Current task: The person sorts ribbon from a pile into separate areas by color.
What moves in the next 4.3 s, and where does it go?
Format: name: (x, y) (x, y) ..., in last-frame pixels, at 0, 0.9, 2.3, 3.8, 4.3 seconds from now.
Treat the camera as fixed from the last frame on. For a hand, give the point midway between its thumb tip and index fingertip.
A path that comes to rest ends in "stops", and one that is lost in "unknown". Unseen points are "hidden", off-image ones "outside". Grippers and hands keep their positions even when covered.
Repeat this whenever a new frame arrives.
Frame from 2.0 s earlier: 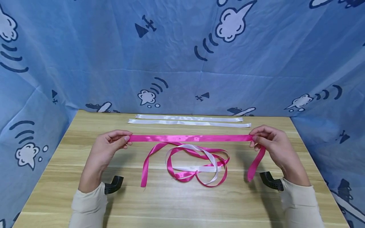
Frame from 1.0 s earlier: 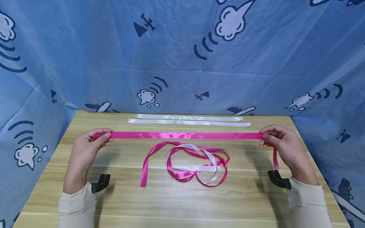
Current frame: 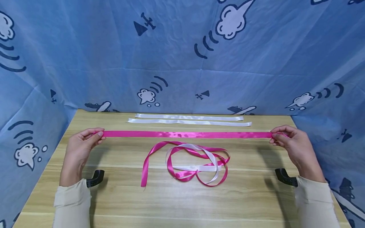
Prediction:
left hand: (109, 132) (113, 131) (122, 134) (121, 131) (144, 133)
right hand: (278, 133) (275, 134) (269, 139) (278, 134) (262, 131)

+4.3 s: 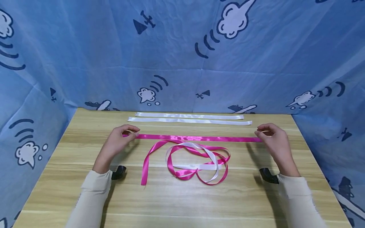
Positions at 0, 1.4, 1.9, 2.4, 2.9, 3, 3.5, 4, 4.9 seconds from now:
white satin ribbon: (186, 144) (186, 144) (195, 146) (198, 149) (198, 149) (198, 148) (199, 148) (199, 147) (195, 145)
left hand: (144, 132) (197, 144) (202, 145) (202, 147) (201, 147) (201, 147) (202, 147) (200, 149) (189, 145)
right hand: (263, 130) (214, 145) (209, 148) (210, 151) (212, 148) (212, 147) (213, 145) (217, 143) (228, 141)

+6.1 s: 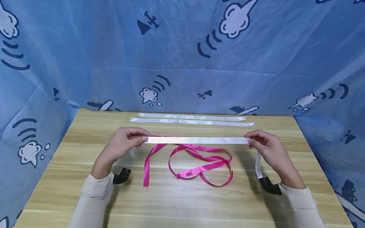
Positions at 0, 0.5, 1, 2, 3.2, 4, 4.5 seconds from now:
white satin ribbon: (194, 140) (192, 139) (189, 138) (188, 135) (188, 128) stops
left hand: (155, 138) (142, 136) (130, 134) (117, 130) (125, 123) (132, 124) (134, 123)
right hand: (252, 138) (257, 138) (262, 137) (270, 134) (265, 129) (261, 131) (259, 130)

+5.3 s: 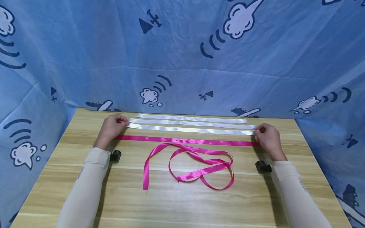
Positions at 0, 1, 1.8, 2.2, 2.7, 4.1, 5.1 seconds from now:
left hand: (134, 123) (135, 124) (168, 136) (184, 139) (197, 143) (203, 150) (203, 151)
right hand: (261, 131) (268, 131) (238, 138) (226, 144) (216, 148) (212, 153) (211, 151)

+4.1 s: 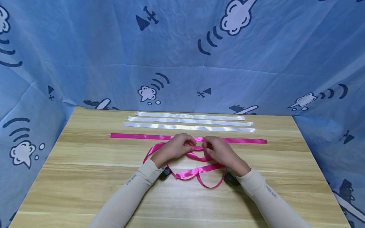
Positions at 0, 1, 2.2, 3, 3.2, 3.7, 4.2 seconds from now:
long pink satin ribbon: (198, 148) (199, 148) (203, 145) (201, 141) (201, 140) (200, 139) (198, 139)
left hand: (202, 147) (201, 148) (194, 150) (174, 143) (169, 142) (153, 140) (134, 139)
right hand: (210, 150) (209, 148) (224, 143) (241, 139) (246, 138) (257, 140) (267, 139)

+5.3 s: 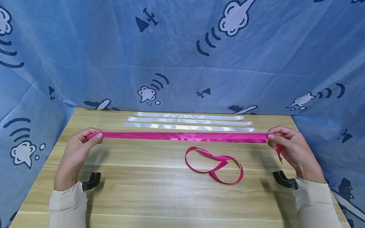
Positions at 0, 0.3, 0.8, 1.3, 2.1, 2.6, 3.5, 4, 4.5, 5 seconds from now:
long pink satin ribbon: (190, 136) (185, 134) (179, 133) (177, 133) (180, 138) (182, 143) stops
left hand: (110, 135) (101, 133) (88, 130) (81, 131) (98, 136) (104, 137) (107, 140) (98, 139) (111, 133) (141, 133)
right hand: (273, 135) (274, 134) (278, 134) (280, 133) (274, 136) (269, 140) (270, 144) (279, 143) (275, 140) (258, 139)

